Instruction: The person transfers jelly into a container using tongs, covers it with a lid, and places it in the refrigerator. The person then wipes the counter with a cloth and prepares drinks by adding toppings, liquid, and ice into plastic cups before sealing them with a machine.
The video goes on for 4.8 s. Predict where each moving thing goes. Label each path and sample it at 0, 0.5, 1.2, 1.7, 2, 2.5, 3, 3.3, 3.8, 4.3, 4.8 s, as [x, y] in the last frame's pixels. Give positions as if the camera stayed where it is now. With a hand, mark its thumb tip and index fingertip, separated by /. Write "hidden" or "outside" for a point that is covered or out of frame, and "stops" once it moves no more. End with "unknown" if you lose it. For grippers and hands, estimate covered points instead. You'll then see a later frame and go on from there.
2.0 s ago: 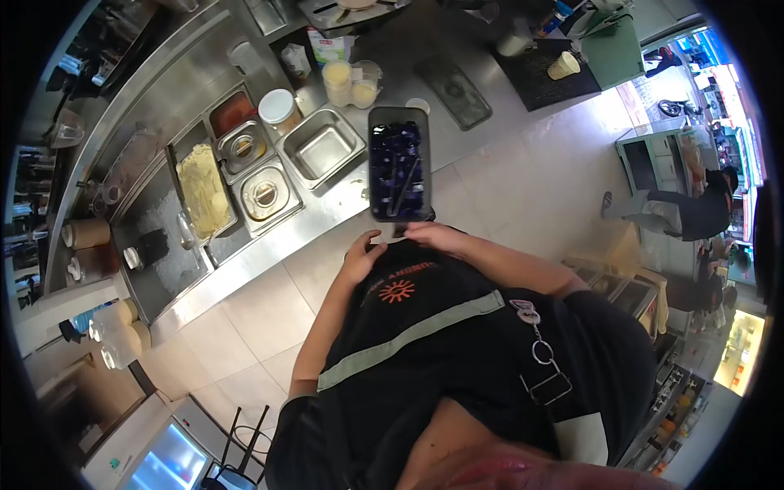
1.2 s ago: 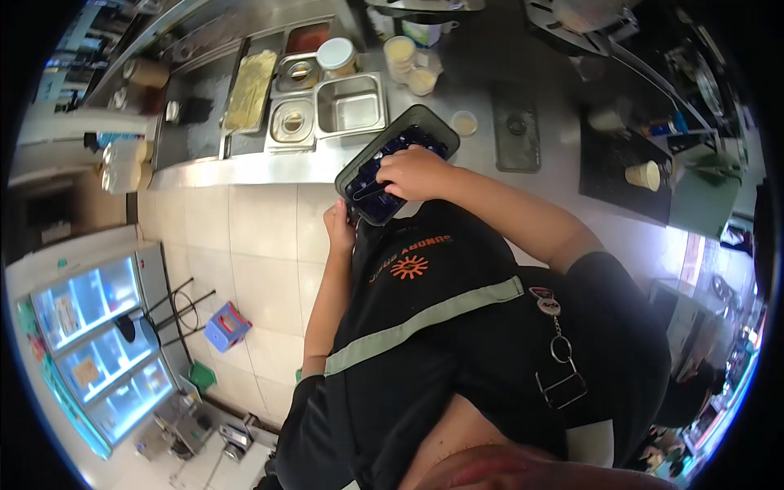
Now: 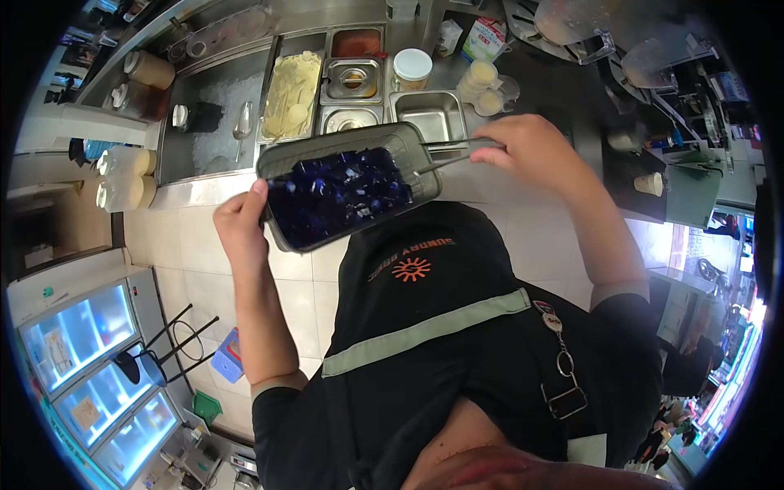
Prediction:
gray plastic tub of blue jelly: [349, 186] [365, 138] [369, 118] [370, 117] [378, 110] [388, 108] [380, 117] stops
metal tongs: [456, 153] [339, 128] [375, 130] [415, 104] [452, 90] [432, 103] [440, 115] [459, 116] [442, 103] [425, 106] [421, 112]
left hand: [259, 179]/[258, 218] [280, 102]/[279, 140] [303, 89]/[294, 130] [293, 92]/[291, 125] [309, 78]/[289, 116] [322, 72]/[300, 110] [318, 85]/[297, 125] [310, 91]/[288, 130] [309, 91]/[288, 132] [315, 90]/[294, 131] [316, 89]/[294, 130]
right hand: [476, 159]/[486, 142] [367, 126]/[361, 109] [405, 139]/[403, 117] [435, 103]/[435, 96] [472, 91]/[470, 88] [444, 106]/[453, 103] [454, 112]/[457, 114] [473, 113]/[474, 117] [461, 106]/[465, 101] [434, 110]/[446, 110] [431, 117]/[439, 107]

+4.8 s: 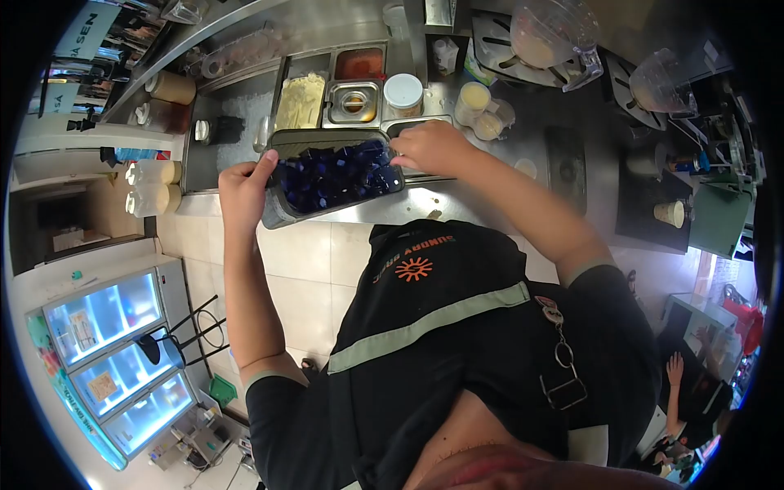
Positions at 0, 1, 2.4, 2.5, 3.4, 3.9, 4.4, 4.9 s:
metal tongs: [387, 156] [375, 153] [431, 142] [423, 148] [428, 133] [404, 142] [434, 151] [416, 171]
left hand: [272, 151]/[259, 189] [277, 148]/[263, 183] [268, 147]/[256, 183] [267, 148]/[255, 184] [264, 159]/[255, 193] [259, 163]/[254, 194] [252, 172]/[251, 203] [256, 173]/[255, 207]
right hand: [397, 160]/[408, 148] [385, 160]/[395, 147] [449, 146]/[451, 137] [438, 153]/[440, 140] [442, 144]/[447, 132] [422, 145]/[426, 137] [454, 160]/[459, 154] [434, 177]/[440, 170]

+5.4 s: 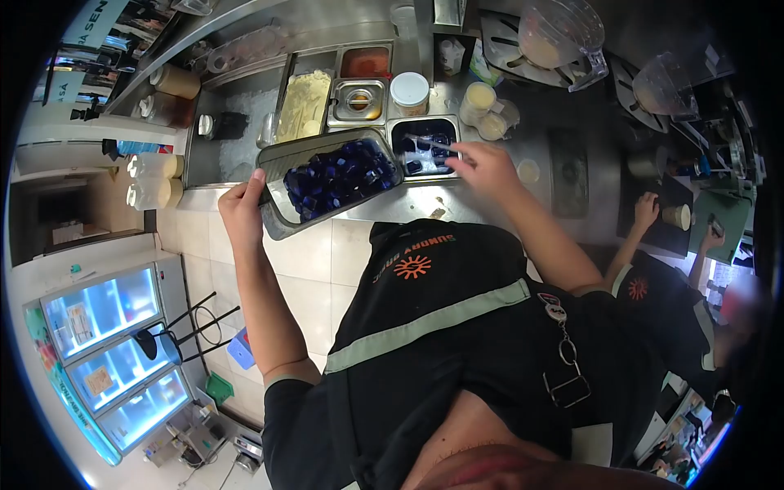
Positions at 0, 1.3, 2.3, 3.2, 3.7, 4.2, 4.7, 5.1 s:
gray plastic tub of blue jelly: [330, 179] [338, 179] [335, 175] [340, 172] [338, 176] [342, 177] [346, 183] [345, 184]
metal tongs: [435, 151] [409, 166] [428, 165] [424, 159] [440, 159] [407, 159] [449, 156] [427, 173]
left hand: [259, 171]/[258, 202] [267, 167]/[264, 202] [267, 161]/[263, 195] [271, 161]/[273, 189] [269, 165]/[271, 193] [274, 169]/[271, 205] [273, 170]/[277, 199] [274, 177]/[275, 212]
right hand: [451, 163]/[455, 150] [422, 179]/[421, 164] [450, 178]/[446, 162] [437, 178]/[439, 164] [460, 179]/[464, 163] [424, 183]/[426, 167] [465, 176]/[471, 161] [447, 194]/[444, 171]

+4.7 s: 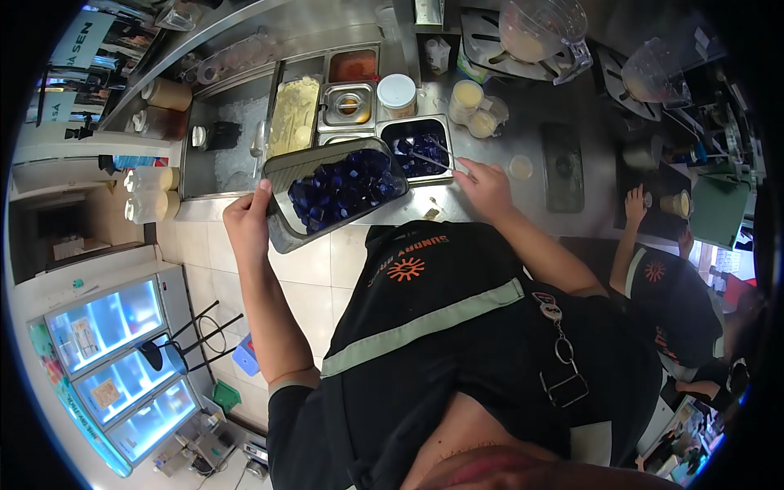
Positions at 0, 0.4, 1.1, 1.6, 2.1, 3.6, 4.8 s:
gray plastic tub of blue jelly: [336, 190] [334, 192] [351, 201] [352, 202] [347, 195] [344, 199] [339, 191]
metal tongs: [439, 157] [416, 175] [408, 176] [430, 156] [420, 176] [417, 188] [394, 161]
left hand: [263, 181]/[268, 209] [264, 188]/[267, 222] [282, 203]/[288, 236] [283, 200]/[290, 230] [281, 189]/[287, 222] [281, 195]/[285, 231] [273, 186]/[278, 218]
right hand: [455, 176]/[460, 161] [437, 195]/[433, 173] [427, 197]/[423, 174] [448, 182]/[447, 161] [444, 187]/[433, 169] [427, 196]/[422, 183] [406, 161]/[416, 151]

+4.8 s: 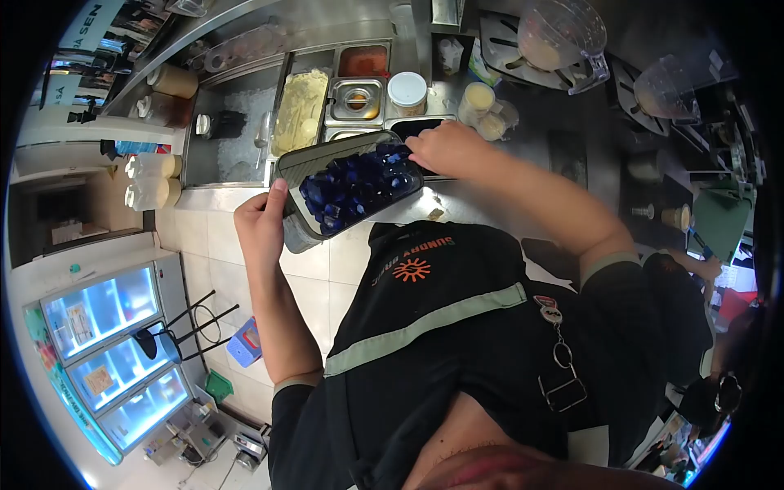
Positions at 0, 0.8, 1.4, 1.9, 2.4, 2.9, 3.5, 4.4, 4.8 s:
gray plastic tub of blue jelly: [348, 187] [346, 182] [343, 184] [346, 188] [345, 190] [344, 194] [335, 195] [340, 195] [331, 204]
metal tongs: [403, 159] [414, 170] [409, 161] [430, 159] [405, 162] [405, 159] [436, 153] [425, 168] [459, 143]
left hand: [280, 179]/[284, 212] [277, 174]/[280, 208] [273, 180]/[278, 213] [278, 182]/[281, 215] [277, 184]/[282, 216] [276, 188]/[277, 222] [265, 200]/[271, 231] [268, 198]/[275, 229] [247, 243]/[267, 246]
right hand: [416, 161]/[426, 151] [431, 181]/[430, 169] [426, 179]/[427, 161] [452, 174]/[451, 155] [416, 167]/[412, 154] [425, 167]/[422, 156] [468, 159]/[466, 144] [455, 164]/[447, 163] [477, 147]/[476, 137]

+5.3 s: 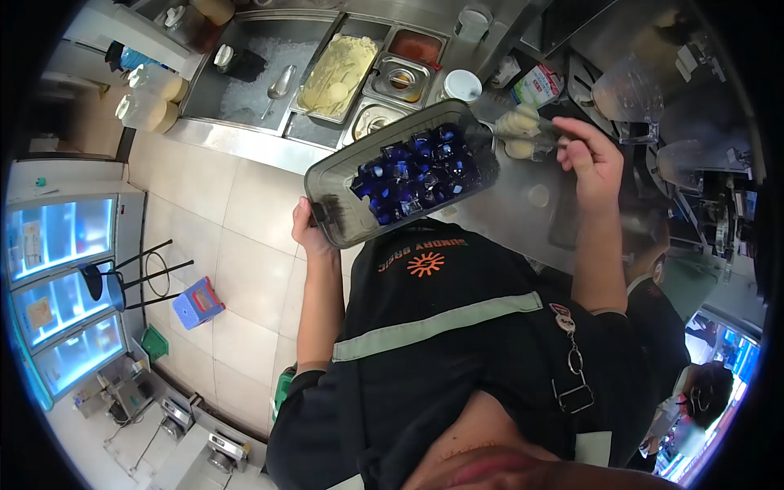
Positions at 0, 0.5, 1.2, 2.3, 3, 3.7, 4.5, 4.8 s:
gray plastic tub of blue jelly: [401, 174] [381, 187] [296, 258] [197, 279] [146, 211] [192, 198] [174, 212] [178, 213]
metal tongs: [524, 132] [451, 168] [481, 151] [463, 139] [463, 139] [472, 145] [325, 118] [322, 116]
square steel pan: [463, 143] [463, 143] [463, 143] [463, 143] [463, 143] [462, 149] [320, 121] [314, 118]
long steel pan of yellow cream: [337, 76] [337, 76] [337, 76] [338, 71] [351, 55] stops
left hand: [296, 201]/[319, 185] [272, 211]/[296, 196] [222, 309]/[227, 287] [157, 348]/[162, 328] [100, 264]/[107, 248] [127, 253]/[137, 233] [121, 271]/[130, 251] [121, 267]/[131, 249]
right hand: [569, 140]/[558, 120] [495, 173]/[486, 155] [497, 160]/[496, 151] [302, 125]/[322, 114] [320, 101]/[342, 97] [486, 164]/[487, 160] [342, 127]/[345, 126] [336, 120]/[339, 120]

